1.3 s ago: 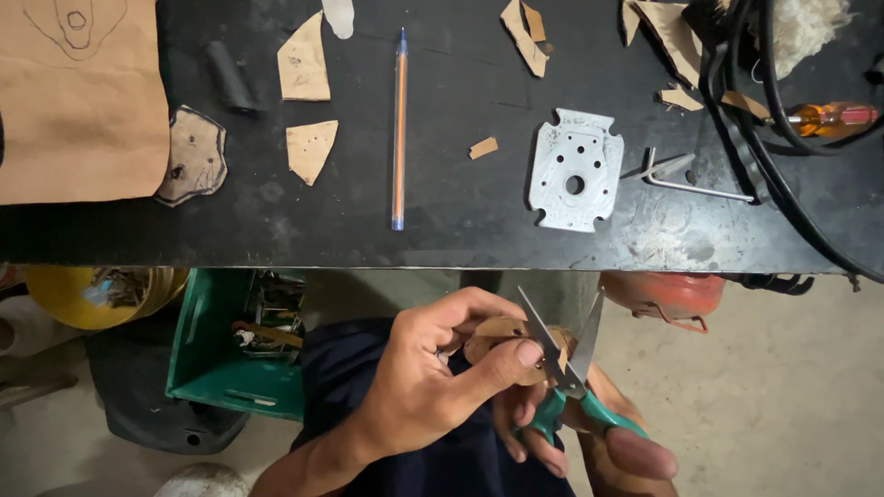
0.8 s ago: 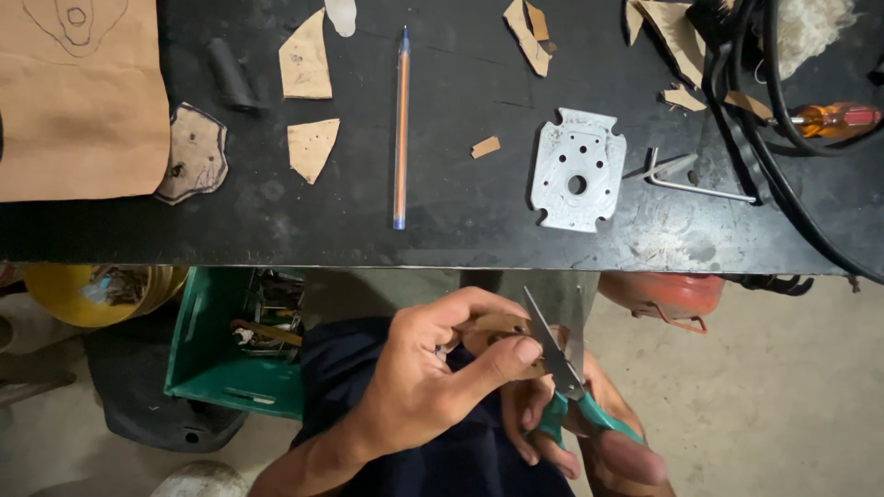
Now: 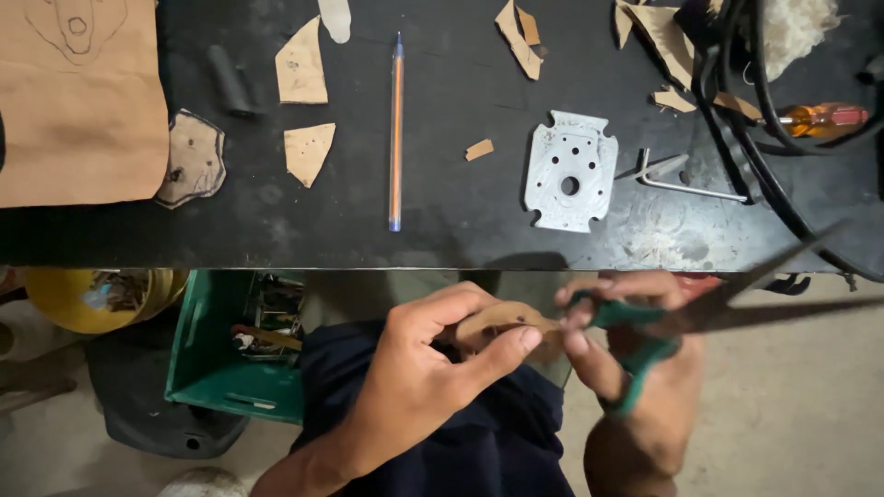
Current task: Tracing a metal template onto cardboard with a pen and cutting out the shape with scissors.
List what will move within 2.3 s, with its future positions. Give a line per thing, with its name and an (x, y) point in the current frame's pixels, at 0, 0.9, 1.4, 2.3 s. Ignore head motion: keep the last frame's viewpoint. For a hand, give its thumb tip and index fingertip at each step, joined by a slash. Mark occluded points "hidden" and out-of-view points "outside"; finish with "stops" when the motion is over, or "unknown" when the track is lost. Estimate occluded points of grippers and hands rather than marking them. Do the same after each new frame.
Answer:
green-handled scissors: (673, 323) (626, 338) (606, 417) (564, 412)
small cardboard cutout with pen markings: (504, 327) (514, 310) (496, 296) (505, 311)
left hand: (531, 331)/(504, 354) (511, 317)/(500, 333) (493, 307)/(493, 315) (502, 325)/(499, 323)
right hand: (564, 337)/(599, 298) (528, 335)/(567, 308) (609, 482)/(550, 409) (598, 472)/(530, 417)

